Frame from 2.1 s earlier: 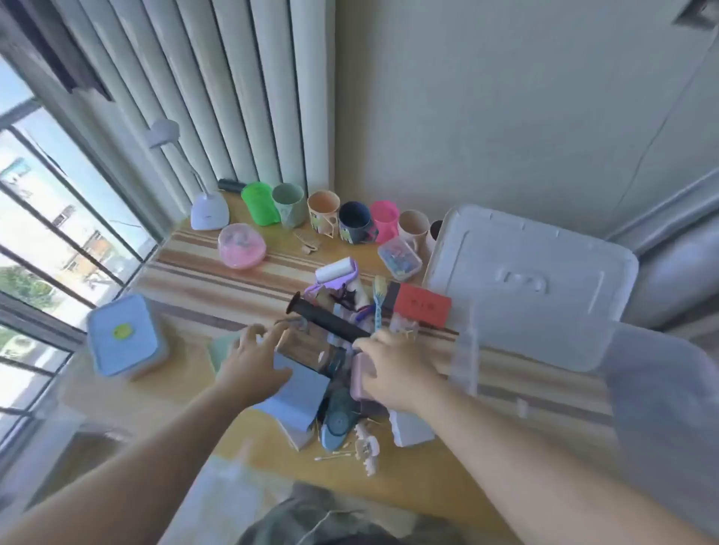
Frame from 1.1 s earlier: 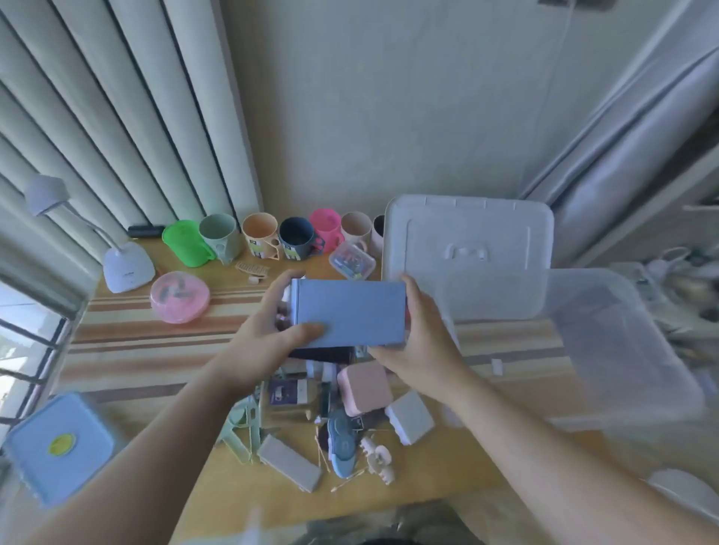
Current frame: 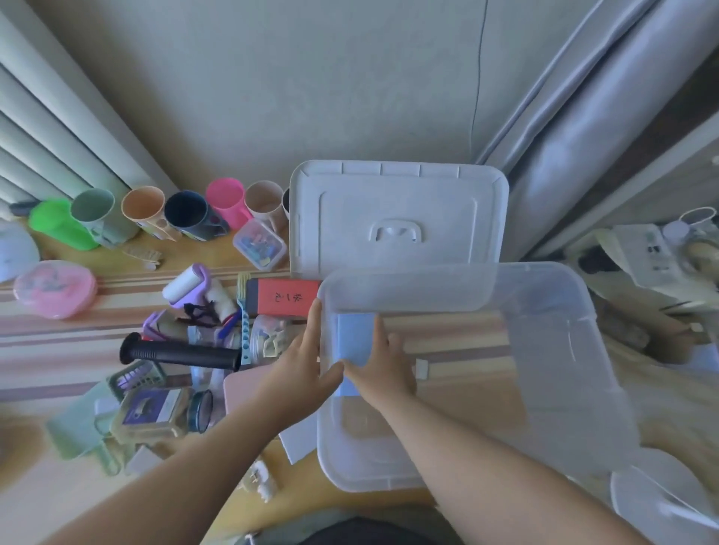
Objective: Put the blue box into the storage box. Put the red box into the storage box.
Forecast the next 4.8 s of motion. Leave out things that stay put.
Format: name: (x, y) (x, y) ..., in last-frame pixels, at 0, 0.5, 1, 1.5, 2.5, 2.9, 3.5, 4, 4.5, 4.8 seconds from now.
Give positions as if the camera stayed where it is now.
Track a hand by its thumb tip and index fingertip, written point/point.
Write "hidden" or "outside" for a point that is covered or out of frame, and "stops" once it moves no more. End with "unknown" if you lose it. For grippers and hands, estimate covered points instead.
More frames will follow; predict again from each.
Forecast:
red box with black end: (283, 297) (286, 297) (309, 301) (302, 286) (265, 340) (371, 338) (390, 418) stops
small round transparent box: (273, 339) (273, 339) (273, 339) (273, 339) (273, 339) (273, 339) (273, 339) (273, 339) (266, 340) (324, 322)
left hand: (342, 362)/(313, 296) (267, 310)/(261, 274) (270, 321)/(291, 276) (291, 313)/(279, 277) (276, 368)/(267, 312) (336, 357)/(336, 286) (346, 392)/(379, 378) (314, 356)/(314, 320) (272, 353)/(260, 329) (298, 351)/(300, 300)
right hand: (342, 359)/(380, 317) (380, 375)/(407, 314) (376, 386)/(397, 329) (387, 399)/(400, 345) (266, 364)/(271, 316) (349, 384)/(359, 303) (393, 416)/(394, 396) (406, 380)/(405, 343) (368, 377)/(360, 344) (378, 342)/(378, 325)

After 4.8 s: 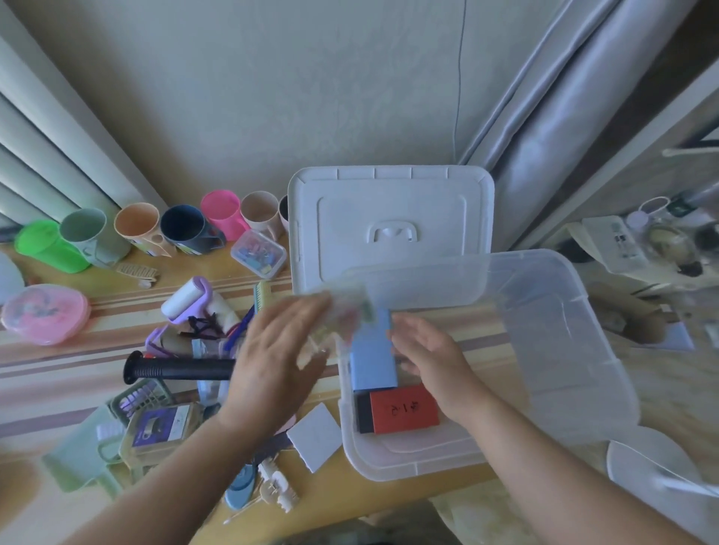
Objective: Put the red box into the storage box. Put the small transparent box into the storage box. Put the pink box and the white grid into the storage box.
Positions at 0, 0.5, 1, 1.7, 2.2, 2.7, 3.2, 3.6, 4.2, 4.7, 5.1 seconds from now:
small round transparent box: (343, 315) (430, 353) (416, 355) (419, 360) (421, 364) (421, 364) (421, 364) (421, 364) (421, 364) (434, 357) (426, 356)
pink square box: (264, 405) (264, 405) (264, 405) (275, 410) (230, 417) (140, 449) (388, 359) (461, 330) (467, 310) (516, 347) (495, 375)
white grid holder: (316, 437) (316, 437) (316, 437) (316, 437) (296, 445) (252, 437) (473, 350) (437, 322) (453, 330) (459, 328) (459, 328)
left hand: (319, 346)/(320, 294) (389, 374)/(429, 351) (388, 366)/(397, 347) (279, 446)/(288, 384) (245, 435)/(264, 377) (203, 441)/(199, 379) (380, 383)/(377, 299) (426, 376)/(421, 309) (427, 360)/(423, 302) (458, 363)/(458, 314) (425, 381)/(449, 357)
right hand: (393, 332)/(389, 318) (446, 343)/(436, 328) (421, 357)/(424, 343) (328, 341)/(315, 329) (305, 469)/(306, 402) (249, 467)/(266, 412) (472, 368)/(478, 317) (443, 346)/(443, 310) (473, 344)/(468, 304) (491, 379)/(481, 343) (483, 400)/(468, 373)

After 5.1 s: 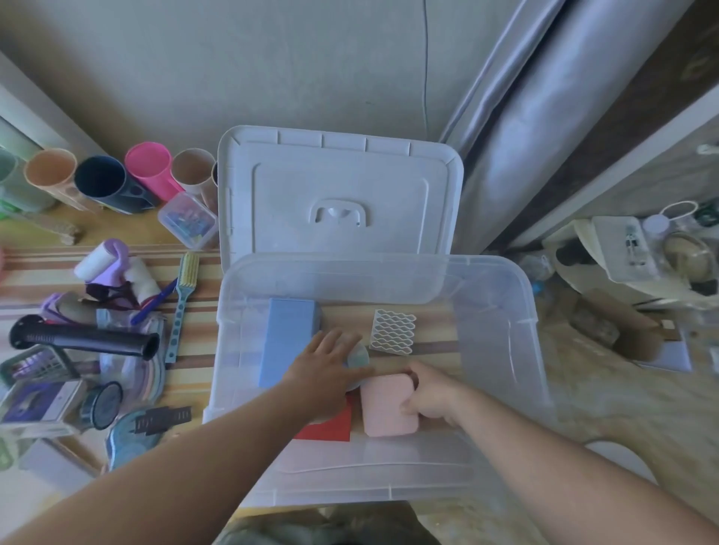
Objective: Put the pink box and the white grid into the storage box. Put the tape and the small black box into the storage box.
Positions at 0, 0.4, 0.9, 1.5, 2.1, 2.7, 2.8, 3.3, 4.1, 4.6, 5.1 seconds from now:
small round transparent box: (357, 356) (351, 345) (347, 322) (436, 332) (436, 332) (436, 332) (436, 332) (436, 332) (414, 327) (364, 326) (362, 331)
pink square box: (389, 405) (372, 408) stops
white grid holder: (392, 333) (392, 333) (387, 327) (390, 350) (421, 361) (329, 357) (330, 358) (335, 370) stops
left hand: (340, 387)/(374, 363) (328, 372)/(369, 333) (334, 349)/(363, 310) (324, 400)/(329, 349) (331, 365)/(342, 328) (300, 358)/(318, 327) (313, 364)/(318, 338) (323, 383)/(337, 331) (298, 409)/(317, 385) (275, 412)/(292, 408) (89, 389)/(99, 346)
right hand: (405, 415)/(401, 381) (387, 410)/(389, 374) (408, 352)/(404, 315) (403, 374)/(407, 340) (421, 389)/(436, 353) (329, 386)/(341, 354) (341, 387)/(341, 349) (383, 358)/(374, 333) (402, 347)/(411, 303) (357, 341)/(367, 316) (189, 323)/(166, 302)

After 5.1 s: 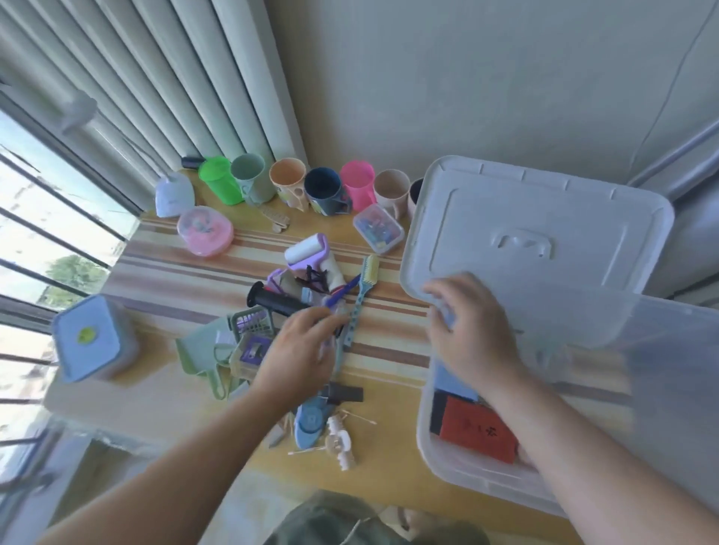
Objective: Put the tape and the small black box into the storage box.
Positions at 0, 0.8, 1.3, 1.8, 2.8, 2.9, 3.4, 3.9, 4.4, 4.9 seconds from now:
clear jar with dark lid: (254, 352) (298, 321) (564, 373) (528, 324) (510, 334) stops
small black box: (344, 393) (344, 393) (344, 393) (344, 393) (344, 393) (344, 393) (340, 381) (336, 368) (357, 395) (566, 397)
left hand: (328, 349)/(342, 316) (259, 353)/(275, 296) (519, 377)/(552, 344) (508, 386)/(504, 333) (447, 353)/(456, 342) (380, 365)/(374, 343) (334, 439)/(327, 387) (284, 461)/(300, 404) (305, 423)/(338, 387) (284, 434)/(319, 394)
right hand: (438, 311)/(426, 290) (307, 348)/(308, 295) (589, 409)/(599, 358) (569, 340)/(530, 314) (538, 361)/(520, 333) (542, 353)/(525, 321) (328, 392)/(309, 362) (346, 374)/(339, 344) (340, 401)/(360, 349) (565, 405)/(585, 385)

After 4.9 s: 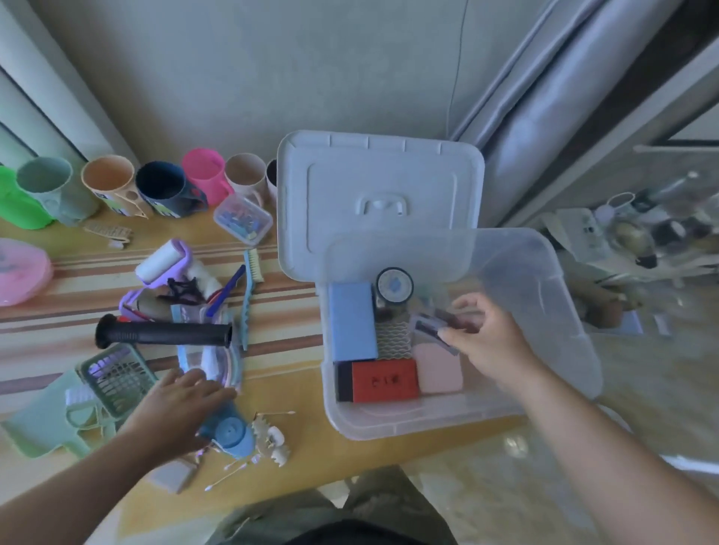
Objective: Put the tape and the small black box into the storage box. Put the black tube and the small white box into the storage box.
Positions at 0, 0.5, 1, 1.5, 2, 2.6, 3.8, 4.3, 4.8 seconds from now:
small black box: (438, 328) (396, 347) (387, 325) stops
blue correction tape dispenser: (228, 430) (282, 329) (392, 340) (440, 367) (499, 368) (494, 367) (488, 363) stops
black tube grip: (164, 333) (164, 333) (164, 333) (164, 333) (164, 333) (164, 333) (144, 333) (125, 316) (498, 319)
small flat white box: (172, 474) (172, 474) (172, 474) (172, 474) (172, 474) (172, 474) (167, 463) (178, 473) (184, 355)
left hand: (191, 470)/(222, 412) (290, 360)/(248, 308) (393, 367)/(367, 309) (437, 383)/(421, 336) (442, 352)/(442, 306) (423, 364)/(426, 337) outside/(140, 467) (123, 500)/(161, 468) (157, 401)/(161, 361)
right hand: (439, 335)/(449, 314) (406, 353)/(410, 343) (388, 347)/(392, 337) (454, 362)/(442, 358) (519, 351)/(503, 356) (479, 348)/(469, 338) (177, 351)/(173, 322) (151, 360)/(151, 329) (489, 333)/(492, 335)

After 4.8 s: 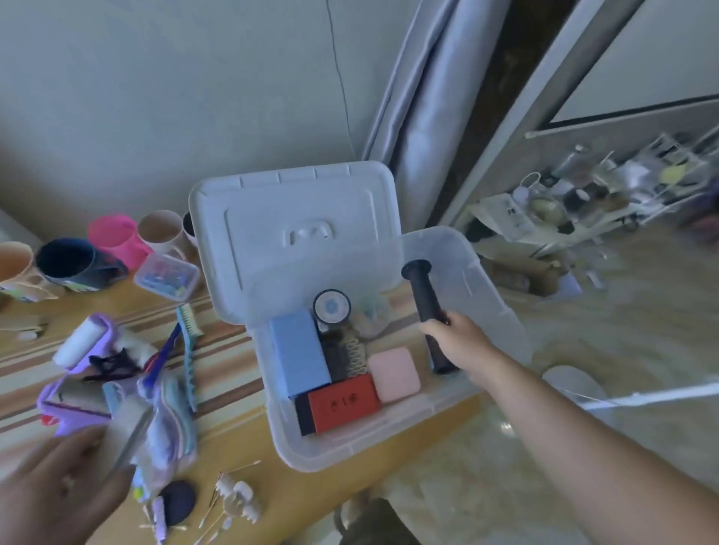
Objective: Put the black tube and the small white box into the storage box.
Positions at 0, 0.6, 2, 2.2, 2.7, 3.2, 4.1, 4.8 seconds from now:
black tube grip: (429, 315) (410, 335) stops
small flat white box: (121, 436) (393, 336) (414, 283) (412, 296) (410, 292) (412, 297) (408, 299) (361, 322)
left hand: (91, 496)/(91, 450) (392, 362)/(378, 341) (373, 376)/(371, 362) (366, 380)/(365, 371) (365, 381)/(367, 374) (368, 385)/(370, 376) (365, 391)/(371, 381) (75, 541)/(52, 488)
right hand: (423, 331)/(427, 331) (410, 360)/(415, 348) (423, 289)/(421, 295) (421, 306)/(418, 306) (430, 327)/(424, 313) (434, 328)/(425, 313) (432, 325)/(425, 313) (129, 445)/(124, 421)

